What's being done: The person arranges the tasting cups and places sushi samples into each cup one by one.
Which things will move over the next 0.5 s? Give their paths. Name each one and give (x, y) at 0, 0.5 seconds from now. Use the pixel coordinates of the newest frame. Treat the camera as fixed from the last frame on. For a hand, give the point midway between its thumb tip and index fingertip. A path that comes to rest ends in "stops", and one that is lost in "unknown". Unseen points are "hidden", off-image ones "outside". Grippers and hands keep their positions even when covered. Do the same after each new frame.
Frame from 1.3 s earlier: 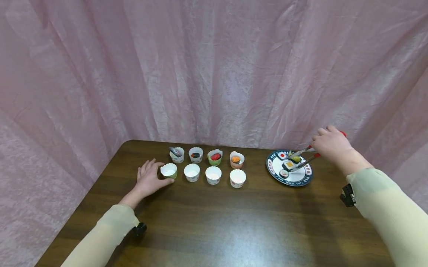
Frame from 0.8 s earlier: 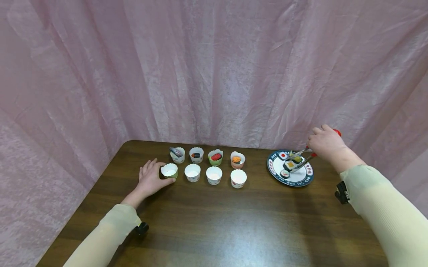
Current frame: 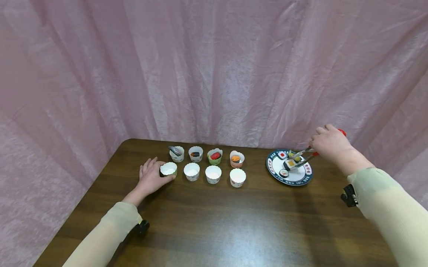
metal tongs with red handles: (310, 153) (303, 145)
square sushi with yellow center: (290, 164) (281, 157)
right hand: (313, 148) (308, 139)

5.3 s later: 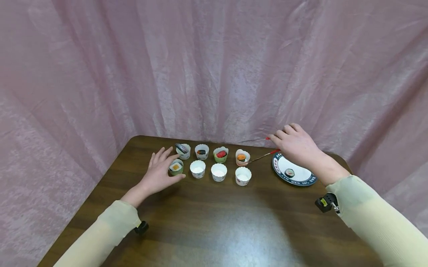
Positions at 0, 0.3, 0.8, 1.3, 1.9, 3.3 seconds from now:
metal tongs with red handles: (270, 147) (293, 151) (316, 163) (322, 165) (317, 164) (292, 148)
round white sushi roll: (290, 173) (290, 173) (290, 173) (290, 173) (289, 172) (261, 157)
left hand: (180, 165) (188, 168) (195, 170) (193, 165) (194, 166) (197, 168)
right hand: (273, 141) (295, 150) (320, 162) (328, 164) (321, 163) (295, 148)

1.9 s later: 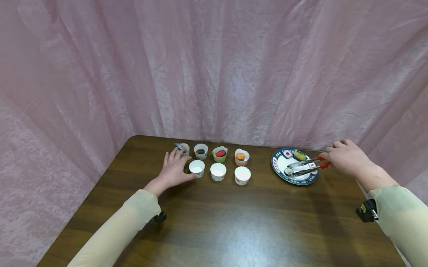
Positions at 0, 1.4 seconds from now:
metal tongs with red handles: (317, 163) (291, 147)
round white sushi roll: (289, 171) (260, 157)
right hand: (321, 163) (294, 147)

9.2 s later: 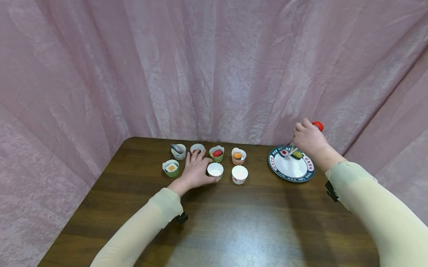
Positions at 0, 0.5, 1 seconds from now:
metal tongs with red handles: (298, 142) (298, 142) (293, 134)
square sushi with red center: (284, 153) (280, 152) (268, 146)
right hand: (300, 139) (300, 139) (294, 131)

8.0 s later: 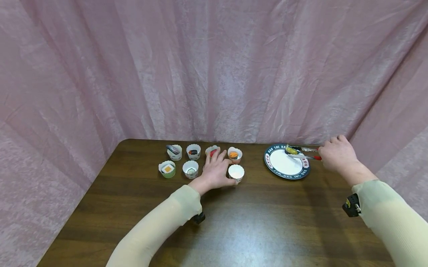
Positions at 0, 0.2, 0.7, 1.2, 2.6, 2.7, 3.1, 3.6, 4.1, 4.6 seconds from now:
metal tongs with red handles: (316, 154) (316, 154) (314, 154) (313, 153) (266, 160) (266, 161) (264, 163) (260, 162) (261, 162) (281, 160)
green-topped sushi: (292, 151) (291, 151) (291, 151) (290, 151) (241, 165) (240, 168) (237, 171) stops
right hand: (321, 157) (321, 157) (321, 157) (321, 155) (278, 155) (276, 156) (271, 157) (265, 155) (270, 155) (289, 157)

